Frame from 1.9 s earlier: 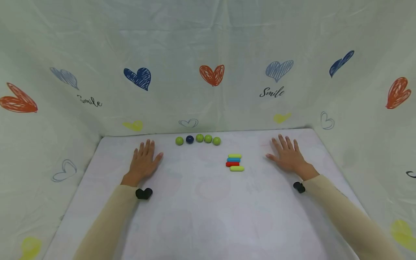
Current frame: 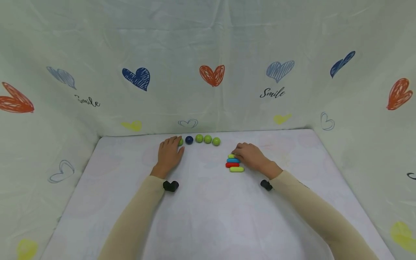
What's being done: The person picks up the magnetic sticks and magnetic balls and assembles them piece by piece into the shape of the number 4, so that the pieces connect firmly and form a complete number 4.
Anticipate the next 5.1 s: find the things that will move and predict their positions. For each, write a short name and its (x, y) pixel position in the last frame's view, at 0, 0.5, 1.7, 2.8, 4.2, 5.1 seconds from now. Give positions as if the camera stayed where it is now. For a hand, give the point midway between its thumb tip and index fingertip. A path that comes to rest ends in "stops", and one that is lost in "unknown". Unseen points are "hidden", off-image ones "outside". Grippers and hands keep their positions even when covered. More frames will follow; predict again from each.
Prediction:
green magnetic ball: (181, 142) (181, 146) (199, 159) (201, 162) (195, 163) (195, 164)
green magnetic ball: (216, 142) (216, 142) (216, 142) (216, 142) (218, 146) (218, 156)
yellow magnetic stick: (232, 156) (232, 156) (217, 159) (209, 162) (206, 162) (204, 162)
left hand: (179, 142) (178, 146) (197, 160) (200, 163) (194, 164) (193, 165)
right hand: (232, 157) (233, 157) (217, 160) (209, 162) (215, 147) (214, 158)

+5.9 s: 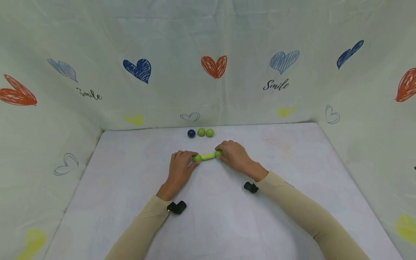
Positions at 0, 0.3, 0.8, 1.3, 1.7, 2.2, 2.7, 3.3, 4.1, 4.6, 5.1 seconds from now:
green magnetic ball: (218, 154) (219, 154) (217, 157) (213, 163) (207, 169) (198, 174) stops
yellow magnetic stick: (208, 157) (208, 157) (207, 158) (203, 161) (199, 162) (196, 163) stops
blue magnetic stick: (236, 154) (236, 154) (236, 154) (236, 154) (236, 154) (236, 154) (236, 154) (236, 154) (234, 153) (219, 164) (209, 173)
left hand: (196, 159) (196, 160) (195, 160) (191, 159) (190, 157) (190, 154) (193, 163) (197, 176) stops
right hand: (215, 155) (215, 156) (214, 158) (208, 165) (205, 171) (199, 176) (213, 165) (236, 153) (235, 154) (219, 165) (208, 175)

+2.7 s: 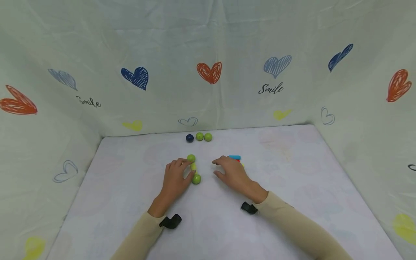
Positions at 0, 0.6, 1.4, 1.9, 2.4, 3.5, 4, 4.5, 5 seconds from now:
green magnetic ball: (208, 136) (208, 136) (208, 136) (208, 136) (208, 136) (208, 136) (208, 136) (208, 138) (211, 149)
blue magnetic stick: (235, 157) (235, 157) (232, 156) (217, 167) (207, 177) stops
left hand: (191, 168) (196, 180) (194, 180) stops
right hand: (211, 169) (234, 157) (233, 158) (217, 169) (207, 179) (211, 154) (206, 143) (206, 140) (208, 149)

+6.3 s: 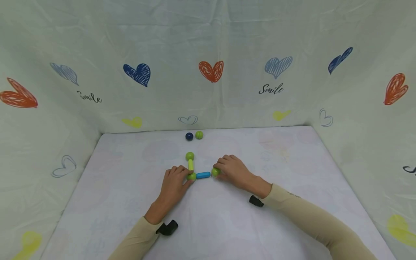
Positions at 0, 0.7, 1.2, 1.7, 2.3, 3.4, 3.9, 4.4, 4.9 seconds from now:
red magnetic stick: (231, 160) (231, 160) (231, 160) (231, 160) (231, 160) (227, 155) (220, 157) (216, 160) (214, 162)
right hand: (213, 174) (211, 176) (212, 177) (222, 166) (227, 161) (221, 157) (217, 156) (213, 158) (211, 161)

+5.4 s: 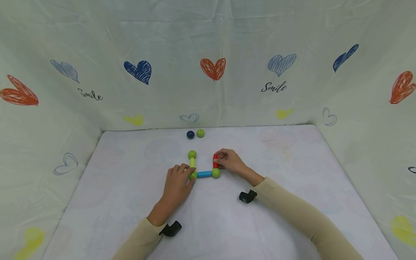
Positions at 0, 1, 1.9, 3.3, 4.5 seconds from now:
green magnetic ball: (200, 133) (200, 133) (199, 135) (214, 151) (214, 153)
left hand: (193, 176) (214, 176) stops
right hand: (213, 160) (210, 146) (197, 134) (212, 150) (228, 156)

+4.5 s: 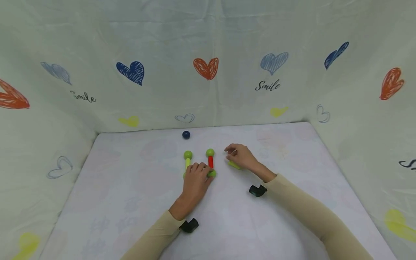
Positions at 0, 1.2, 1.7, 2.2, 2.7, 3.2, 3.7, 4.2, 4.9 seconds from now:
yellow magnetic stick: (234, 165) (224, 178) (218, 186) (215, 186) stops
right hand: (224, 155) (221, 175) (215, 184) (213, 183) (213, 182) (214, 179) (215, 154) (199, 141) (188, 133)

